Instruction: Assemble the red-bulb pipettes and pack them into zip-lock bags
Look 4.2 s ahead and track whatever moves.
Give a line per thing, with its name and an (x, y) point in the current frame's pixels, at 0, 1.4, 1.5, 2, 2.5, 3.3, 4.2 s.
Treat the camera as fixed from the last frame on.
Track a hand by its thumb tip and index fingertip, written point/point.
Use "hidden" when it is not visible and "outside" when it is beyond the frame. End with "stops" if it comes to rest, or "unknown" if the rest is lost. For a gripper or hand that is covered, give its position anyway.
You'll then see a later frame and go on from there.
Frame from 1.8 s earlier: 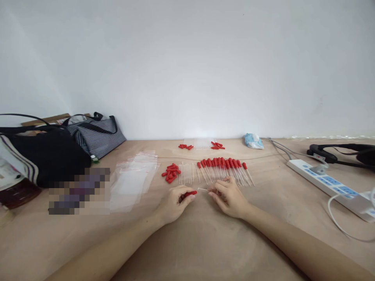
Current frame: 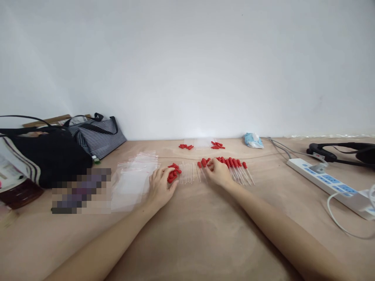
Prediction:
red rubber bulb: hidden (194, 195) (194, 198) (190, 195) (191, 198) (188, 200) (203, 163)
clear glass pipette tube: hidden (211, 185) (211, 185) (202, 193) (200, 199) (199, 199) hidden
left hand: (175, 180)/(174, 170) (190, 203)/(194, 204) (193, 205)/(191, 203) (194, 198)/(196, 195) (193, 199)/(196, 202) (196, 200)/(196, 202) (172, 179)/(171, 176)
right hand: (208, 168)/(208, 166) (220, 188)/(214, 184) (220, 189)/(212, 185) (211, 196)/(207, 197) (208, 200)/(205, 203) (204, 201)/(202, 205) (202, 168)/(203, 171)

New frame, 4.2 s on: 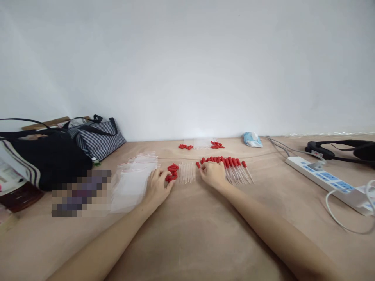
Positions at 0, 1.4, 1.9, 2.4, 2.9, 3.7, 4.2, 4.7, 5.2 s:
red rubber bulb: hidden (189, 190) (191, 199) (191, 202) (203, 161) hidden hidden hidden hidden
clear glass pipette tube: hidden (201, 190) (202, 200) (201, 201) hidden hidden hidden hidden hidden
red rubber bulb: hidden hidden hidden hidden hidden (167, 178) (187, 190) (192, 193) (191, 199)
clear glass pipette tube: hidden hidden hidden hidden hidden hidden (206, 186) (204, 193) (202, 198)
left hand: (172, 180)/(171, 176) (190, 192)/(193, 191) (194, 199)/(197, 203) (197, 202)/(197, 206) (169, 178)/(169, 175) (169, 178)/(168, 177) (190, 191)/(191, 190) (195, 195)/(198, 195) (195, 198)/(198, 202)
right hand: (201, 168)/(203, 171) (211, 195)/(202, 191) (211, 198)/(204, 199) (206, 200)/(204, 204) (203, 167)/(204, 164) (189, 172)/(190, 173) (212, 189)/(208, 188) (212, 197)/(205, 196) (214, 197)/(206, 199)

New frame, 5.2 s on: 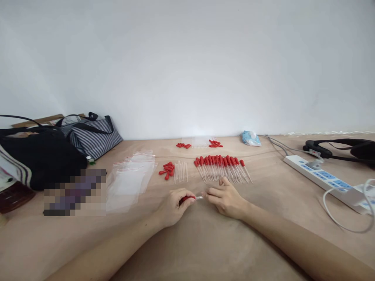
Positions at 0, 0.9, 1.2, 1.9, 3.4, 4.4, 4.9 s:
red rubber bulb: (188, 199) (193, 173) (194, 162) hidden hidden hidden hidden
clear glass pipette tube: (200, 197) (200, 179) hidden hidden hidden hidden hidden
red rubber bulb: hidden hidden hidden (177, 179) (188, 200) (194, 164) (194, 163)
clear glass pipette tube: hidden hidden hidden hidden (200, 199) (197, 176) hidden
left hand: (193, 198)/(195, 202) (173, 179)/(174, 171) (168, 176)/(168, 172) (172, 182)/(175, 179) (192, 199)/(194, 203) (168, 176)/(170, 170) (162, 173)/(164, 170)
right hand: (211, 197)/(203, 199) (200, 180)/(198, 181) (196, 170)/(194, 169) unknown

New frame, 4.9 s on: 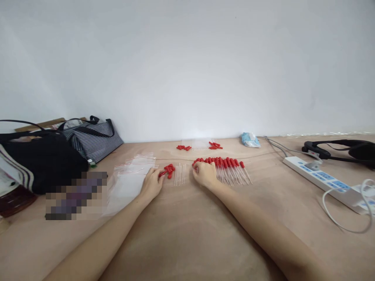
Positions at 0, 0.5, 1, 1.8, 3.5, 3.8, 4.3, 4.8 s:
red rubber bulb: (162, 173) (173, 181) (186, 191) (188, 193) (195, 163) (195, 163) hidden hidden
clear glass pipette tube: hidden hidden (206, 185) (199, 194) hidden hidden hidden hidden
red rubber bulb: hidden hidden hidden hidden hidden (163, 174) (186, 185) (191, 191)
clear glass pipette tube: hidden hidden hidden hidden hidden hidden (213, 184) (203, 190)
left hand: (163, 175)/(165, 172) (163, 177)/(167, 174) (190, 191)/(191, 192) (192, 194)/(194, 196) (164, 176)/(168, 172) (165, 175)/(166, 174) (186, 186)/(190, 183) (192, 192)/(198, 192)
right hand: (195, 169)/(195, 170) (184, 172)/(187, 172) (211, 188)/(204, 186) (207, 199)/(199, 196) (186, 175)/(187, 170) (188, 177)/(187, 169) (218, 188)/(212, 188) (211, 193)/(205, 193)

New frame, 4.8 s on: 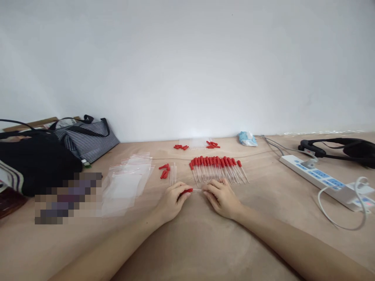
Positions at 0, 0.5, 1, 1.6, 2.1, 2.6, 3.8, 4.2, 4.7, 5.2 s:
red rubber bulb: (187, 191) (186, 195) (186, 202) (204, 169) (239, 163) hidden hidden hidden hidden hidden
clear glass pipette tube: (199, 190) (197, 194) (198, 198) (215, 176) hidden hidden hidden hidden hidden hidden
red rubber bulb: hidden hidden hidden hidden hidden (162, 175) (187, 193) (187, 199) (185, 197) (191, 162)
left hand: (188, 192)/(194, 192) (191, 195)/(192, 200) (192, 201)/(193, 205) (177, 182)/(178, 176) (164, 177)/(166, 173) (164, 174)/(166, 174) (191, 195)/(193, 194) (191, 198)/(192, 200) (192, 199)/(194, 200) (156, 158)/(155, 156)
right hand: (207, 193)/(202, 193) (204, 197)/(199, 197) (206, 198)/(200, 199) (217, 177)/(214, 177) (239, 167)/(238, 168) (176, 176)/(179, 175) (206, 196)/(200, 196) (206, 198)/(201, 199) (200, 200)/(198, 203) (195, 169)/(193, 164)

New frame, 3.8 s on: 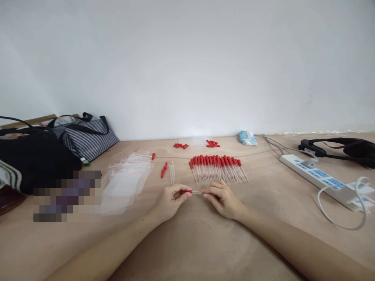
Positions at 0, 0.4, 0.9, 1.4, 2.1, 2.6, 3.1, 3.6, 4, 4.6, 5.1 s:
red rubber bulb: (186, 192) (186, 197) (185, 196) (191, 161) hidden hidden hidden hidden hidden hidden hidden
red rubber bulb: (154, 156) (154, 156) (154, 156) (153, 154) (156, 145) (181, 191) (183, 190) (182, 197) (183, 201) (218, 155) (219, 156)
clear glass pipette tube: hidden hidden hidden hidden hidden (199, 181) (196, 188) (196, 195) (195, 198) (225, 163) hidden
left hand: (191, 194)/(193, 193) (191, 197)/(192, 199) (191, 198)/(194, 199) (155, 156)/(155, 155) (156, 149)/(158, 143) (182, 194)/(181, 191) (186, 193)/(190, 190) (188, 197)/(189, 201) (190, 200)/(191, 204) (170, 178)/(171, 176) (172, 181)/(168, 176)
right hand: (206, 195)/(200, 195) (206, 197)/(200, 198) (200, 199)/(198, 202) (194, 167)/(192, 163) (169, 173)/(171, 170) (209, 183)/(204, 185) (206, 191)/(204, 194) (206, 194)/(204, 198) (203, 197)/(199, 202) (225, 166)/(223, 169) (205, 172)/(206, 173)

